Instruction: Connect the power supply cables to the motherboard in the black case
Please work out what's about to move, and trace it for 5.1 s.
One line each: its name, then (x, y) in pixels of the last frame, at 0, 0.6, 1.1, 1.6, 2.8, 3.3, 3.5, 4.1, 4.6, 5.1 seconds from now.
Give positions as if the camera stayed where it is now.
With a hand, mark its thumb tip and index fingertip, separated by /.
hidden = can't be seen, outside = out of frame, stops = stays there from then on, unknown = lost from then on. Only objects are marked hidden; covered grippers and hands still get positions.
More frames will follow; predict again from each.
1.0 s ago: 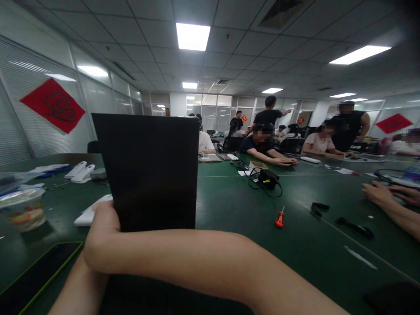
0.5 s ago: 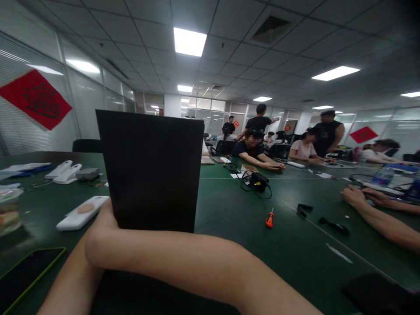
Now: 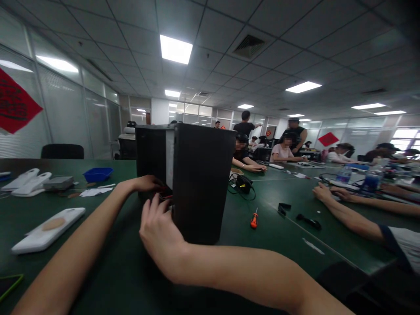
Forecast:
black computer case: (186, 182) (198, 174) (199, 176) (201, 173) stops
multicolored power cable bundle with black connector: hidden (206, 186) (206, 186) (206, 186) (213, 172) (212, 166) (218, 159) (209, 168) (207, 177) (206, 180)
left hand: (164, 188)/(162, 192) (181, 196)/(179, 192) (187, 206)/(180, 201) (174, 187)/(181, 184) (196, 177)/(201, 164) (196, 172)/(201, 160) (199, 164)/(201, 159) (197, 169)/(200, 167) (197, 179)/(198, 180) (196, 181)/(198, 180)
right hand: (144, 222)/(147, 201) (214, 198)/(222, 198) (223, 197)/(230, 198) (215, 190)/(218, 191) (201, 169)/(194, 164) (199, 165)/(196, 153) (204, 157)/(200, 149) (207, 170)/(202, 165) (208, 181)/(205, 179) (207, 184)/(205, 182)

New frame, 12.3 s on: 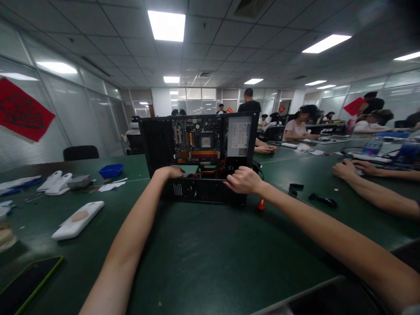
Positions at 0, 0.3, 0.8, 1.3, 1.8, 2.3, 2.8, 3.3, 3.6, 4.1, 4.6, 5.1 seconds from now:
black computer case: (199, 159) (199, 158) (196, 158) (193, 160) (191, 158) (190, 163) stops
multicolored power cable bundle with black connector: (205, 172) (205, 172) (205, 172) (205, 172) (198, 175) (202, 167) (206, 146) (204, 142) (203, 145) (202, 149) (200, 155) (206, 148)
left hand: (181, 178)/(185, 176) (184, 182)/(189, 178) (180, 181)/(183, 184) (178, 188)/(184, 184) (182, 182)/(180, 183) (199, 172)/(197, 166) (199, 175)/(202, 133) (197, 176)/(205, 132) (202, 160)/(202, 129) (204, 162)/(208, 130) (201, 162)/(205, 139) (202, 152)/(200, 148)
right hand: (224, 181)/(233, 181) (226, 179)/(233, 179) (225, 178)/(233, 178) (223, 183)/(233, 183) (221, 184)/(231, 185) (196, 174)/(197, 173) (207, 152)/(210, 161) (202, 146)/(207, 148) (203, 148)/(207, 149) (201, 152)/(204, 151) (198, 161)/(201, 150) (204, 143)/(202, 133)

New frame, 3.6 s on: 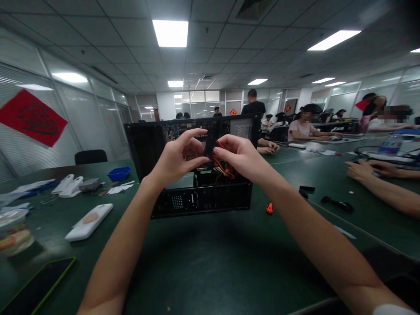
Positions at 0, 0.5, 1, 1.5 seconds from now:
multicolored power cable bundle with black connector: (212, 149) (211, 153) (208, 159) (214, 152)
left hand: (209, 163)/(208, 132) (211, 165)/(215, 133) (208, 165)/(212, 142) (209, 154)/(206, 150)
right hand: (210, 151)/(214, 152) (208, 155)/(211, 154) (205, 164)/(208, 153) (210, 146)/(208, 135)

